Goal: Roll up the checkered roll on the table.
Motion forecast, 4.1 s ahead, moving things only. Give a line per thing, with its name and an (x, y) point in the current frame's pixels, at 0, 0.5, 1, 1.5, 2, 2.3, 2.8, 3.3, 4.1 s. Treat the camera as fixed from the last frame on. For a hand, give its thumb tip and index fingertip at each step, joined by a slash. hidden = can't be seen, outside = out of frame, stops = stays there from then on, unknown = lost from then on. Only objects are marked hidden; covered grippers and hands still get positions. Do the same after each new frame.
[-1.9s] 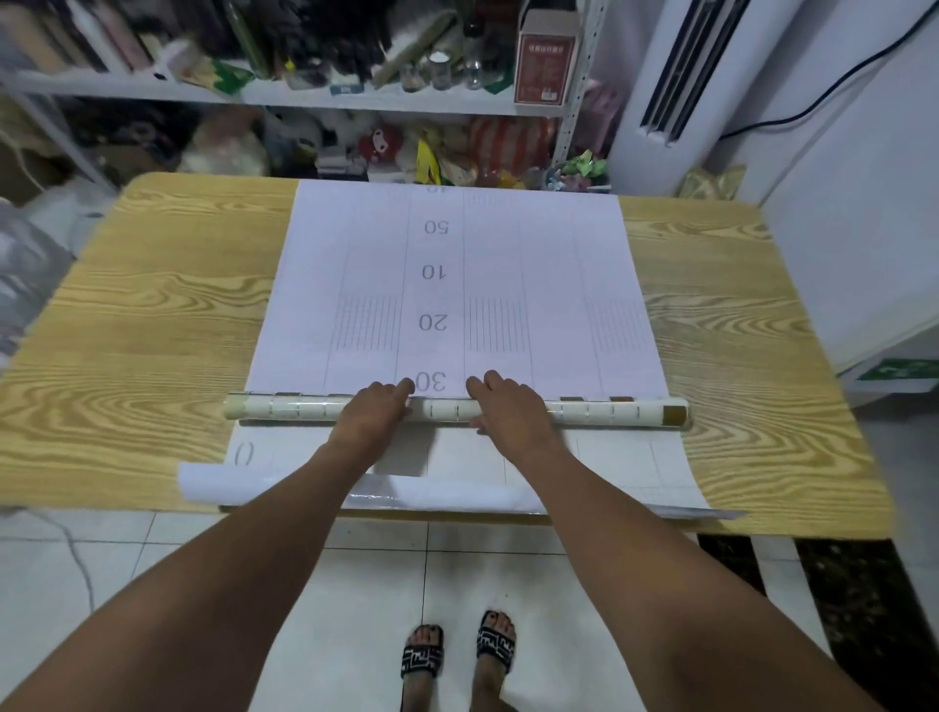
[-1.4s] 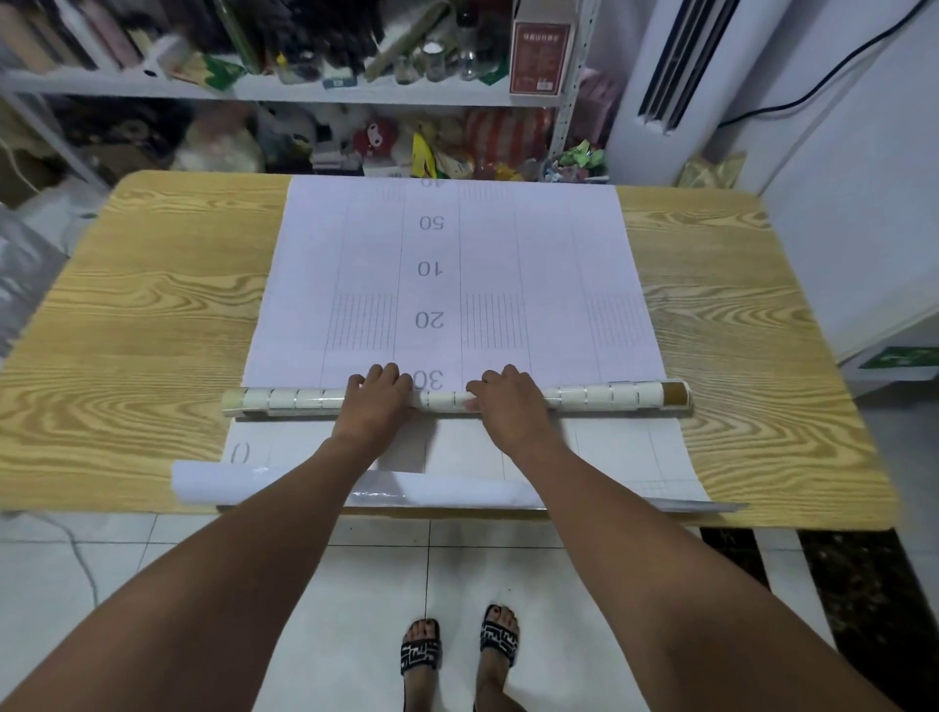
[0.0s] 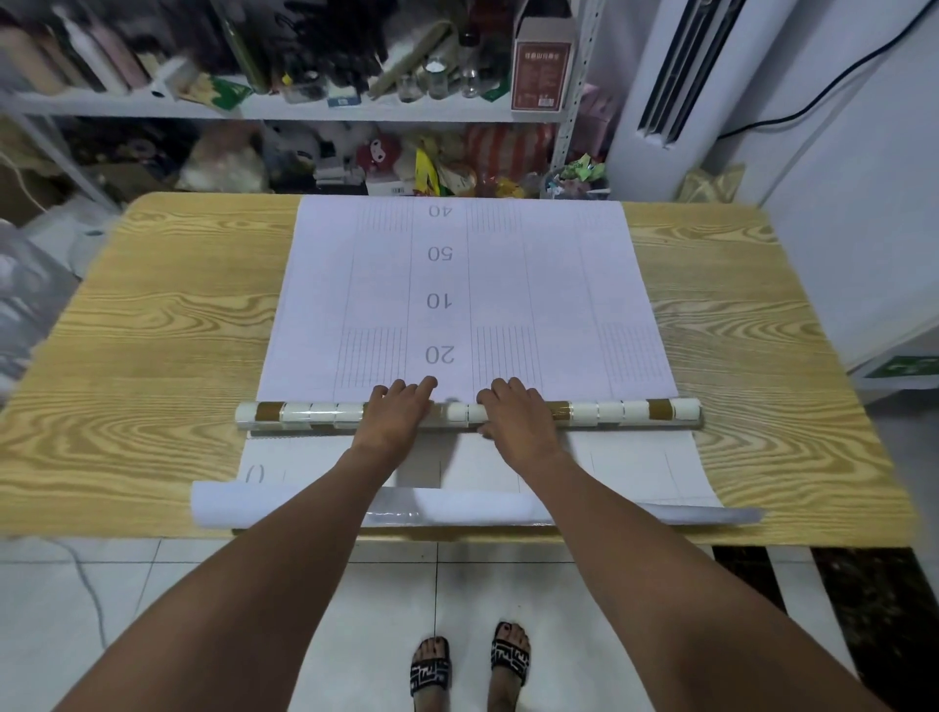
checkered roll: (467, 414) (468, 413) (466, 413) (470, 416) (471, 408) (470, 405) (469, 401) (466, 395) (466, 392)
left hand: (415, 404)/(429, 381) (418, 409)/(432, 389) (418, 416)/(433, 388) (416, 412)/(436, 379) (434, 412)/(435, 383) (415, 405)/(432, 379) (416, 395)/(427, 380) (413, 394)/(424, 369) (401, 395)/(423, 361)
right hand: (479, 416)/(482, 395) (498, 407)/(479, 389) (477, 415)/(479, 389) (494, 427)/(483, 402) (488, 428)/(489, 410) (497, 420)/(478, 390) (483, 407)/(478, 382) (470, 391)/(476, 380) (480, 381)/(477, 372)

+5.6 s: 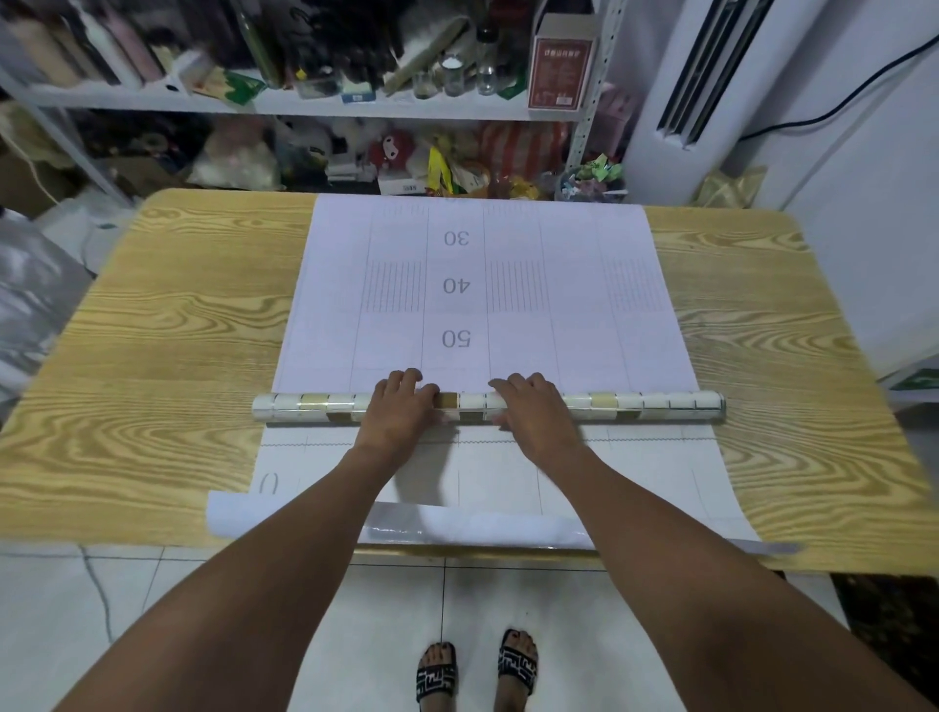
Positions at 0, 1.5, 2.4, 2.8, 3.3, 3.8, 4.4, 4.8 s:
left hand: (424, 408)/(434, 384) (417, 402)/(433, 374) (433, 391)/(434, 381) (455, 398)/(436, 368) (432, 388)/(441, 365) (433, 398)/(441, 364) (428, 390)/(436, 368) (436, 391)/(439, 369)
right hand: (495, 409)/(492, 379) (480, 428)/(501, 386) (489, 400)/(500, 378) (490, 394)/(497, 375) (487, 387)/(504, 376) (485, 387)/(496, 362) (483, 402)/(497, 379) (489, 398)/(501, 369)

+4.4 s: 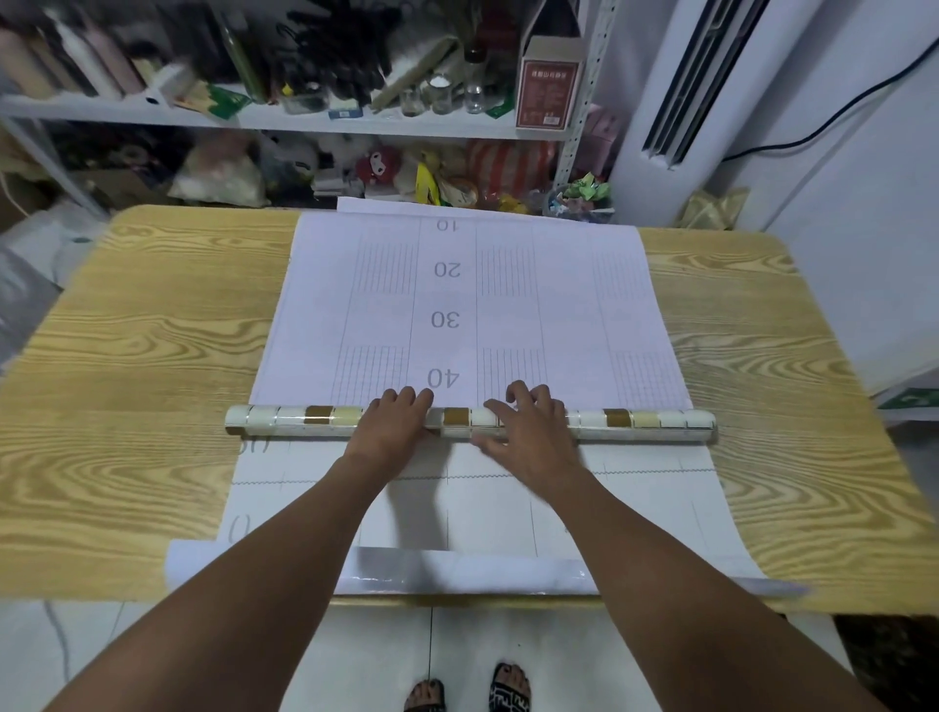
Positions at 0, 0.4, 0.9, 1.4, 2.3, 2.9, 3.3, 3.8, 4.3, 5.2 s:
left hand: (415, 421)/(424, 398) (423, 423)/(427, 399) (410, 424)/(430, 383) (423, 411)/(426, 397) (410, 432)/(427, 394) (419, 422)/(426, 396) (419, 421)/(434, 379) (419, 420)/(435, 387) stops
right hand: (473, 434)/(488, 409) (480, 430)/(492, 398) (483, 416)/(491, 396) (486, 420)/(492, 397) (487, 428)/(496, 391) (500, 409)/(497, 401) (479, 424)/(497, 392) (482, 413)/(497, 397) (480, 439)/(508, 410) (492, 439)/(504, 421)

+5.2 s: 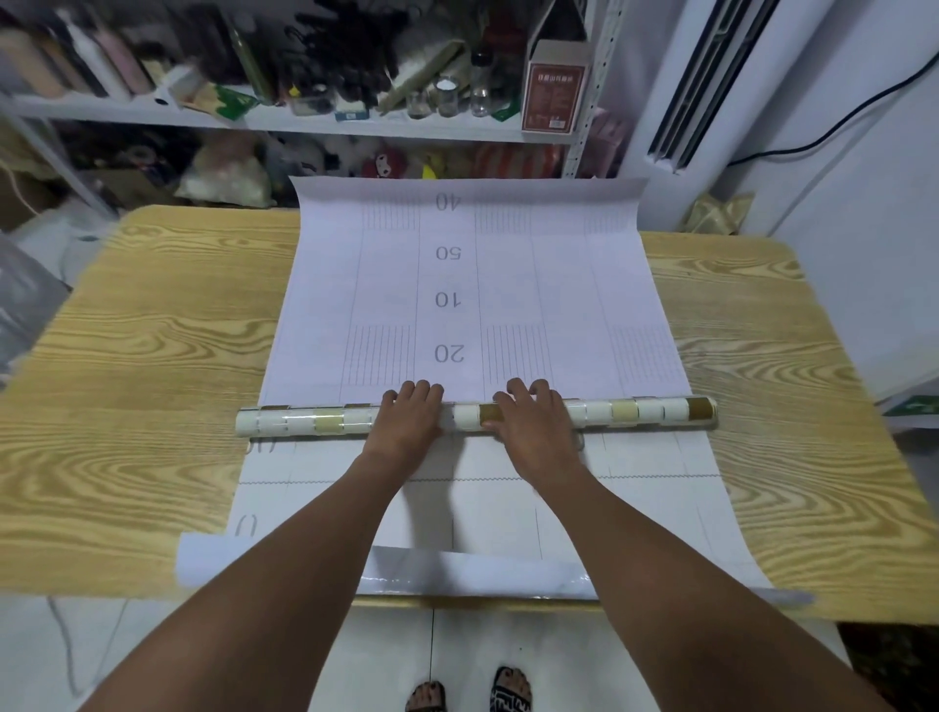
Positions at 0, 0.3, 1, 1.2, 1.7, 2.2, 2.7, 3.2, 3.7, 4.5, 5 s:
left hand: (438, 418)/(434, 390) (436, 411)/(435, 392) (431, 414)/(434, 383) (421, 429)/(434, 395) (419, 451)/(432, 400) (405, 428)/(436, 392) (430, 428)/(439, 388) (431, 422)/(433, 407) (436, 437)/(437, 401) (426, 429)/(442, 398) (427, 416)/(439, 386)
right hand: (497, 441)/(509, 423) (500, 418)/(499, 389) (494, 431)/(509, 403) (485, 429)/(503, 388) (493, 422)/(499, 406) (491, 452)/(508, 430) (498, 432)/(492, 410) (487, 431)/(493, 409) (511, 432)/(498, 417) (494, 425)/(495, 408) (494, 448)/(498, 410)

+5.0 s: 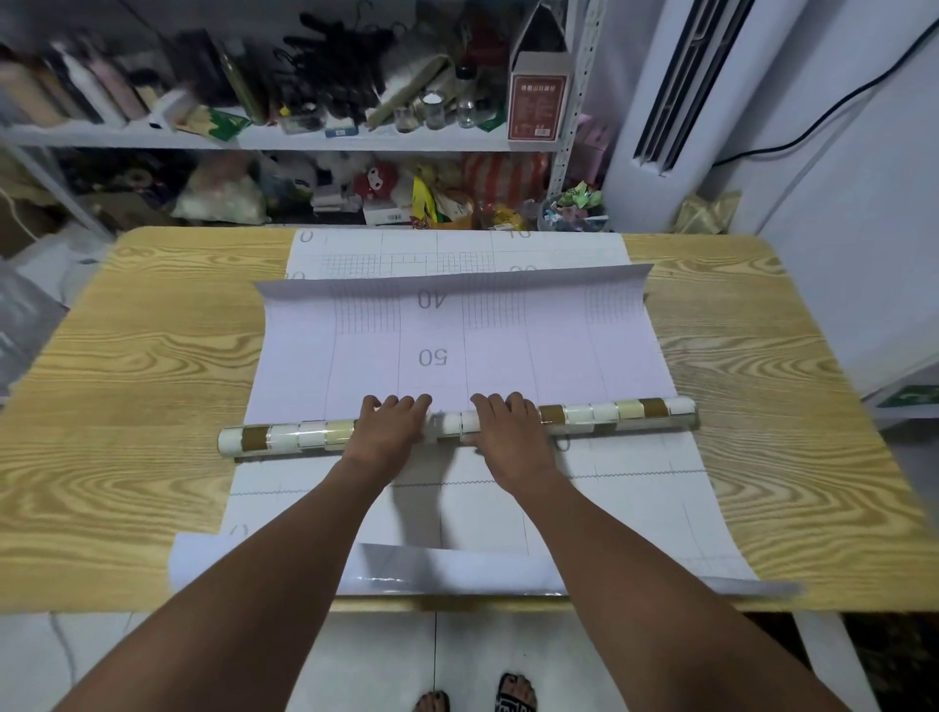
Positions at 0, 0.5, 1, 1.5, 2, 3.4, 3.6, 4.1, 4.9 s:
checkered roll: (458, 427) (460, 428) (460, 428) (461, 428) (464, 428) (459, 420) (458, 417) (460, 410) (457, 397)
right hand: (481, 452)/(484, 414) (490, 433)/(477, 399) (477, 441)/(490, 429) (485, 443)/(484, 417) (476, 422)/(477, 400) (474, 430)/(472, 389) (489, 420)/(473, 385) (480, 408)/(482, 393) (478, 414)/(485, 398)

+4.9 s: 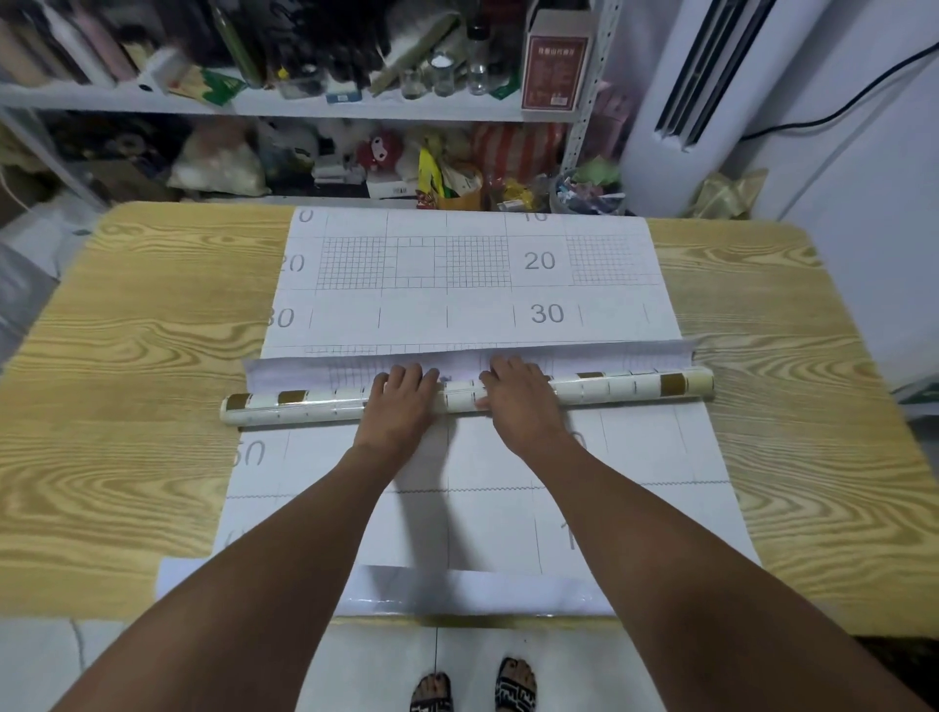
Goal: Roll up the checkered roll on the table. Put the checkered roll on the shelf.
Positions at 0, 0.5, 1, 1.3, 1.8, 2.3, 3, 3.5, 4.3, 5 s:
checkered roll: (467, 396) (470, 405) (475, 417) (475, 415) (474, 410) (467, 406) (463, 412) (468, 398) (446, 455) (216, 403)
white grid-printed sheet: (469, 426) (469, 426) (469, 426) (469, 426) (469, 426) (468, 429) (458, 449) (455, 470) (450, 574) (411, 623)
left hand: (412, 439)/(420, 394) (421, 404)/(426, 386) (403, 442)/(419, 404) (443, 423)/(424, 391) (404, 439)/(412, 409) (426, 414)/(421, 386) (420, 422)/(420, 390) (414, 409)/(412, 384) (388, 471)/(387, 436) (101, 459)/(75, 380)
right hand: (488, 415)/(497, 399) (481, 423)/(496, 397) (508, 441)/(487, 408) (506, 441)/(487, 419) (459, 480)/(450, 450) (448, 503)/(461, 440) (463, 493)/(476, 457) (452, 548)/(474, 486) (483, 545)/(482, 507) (330, 423)/(325, 349)

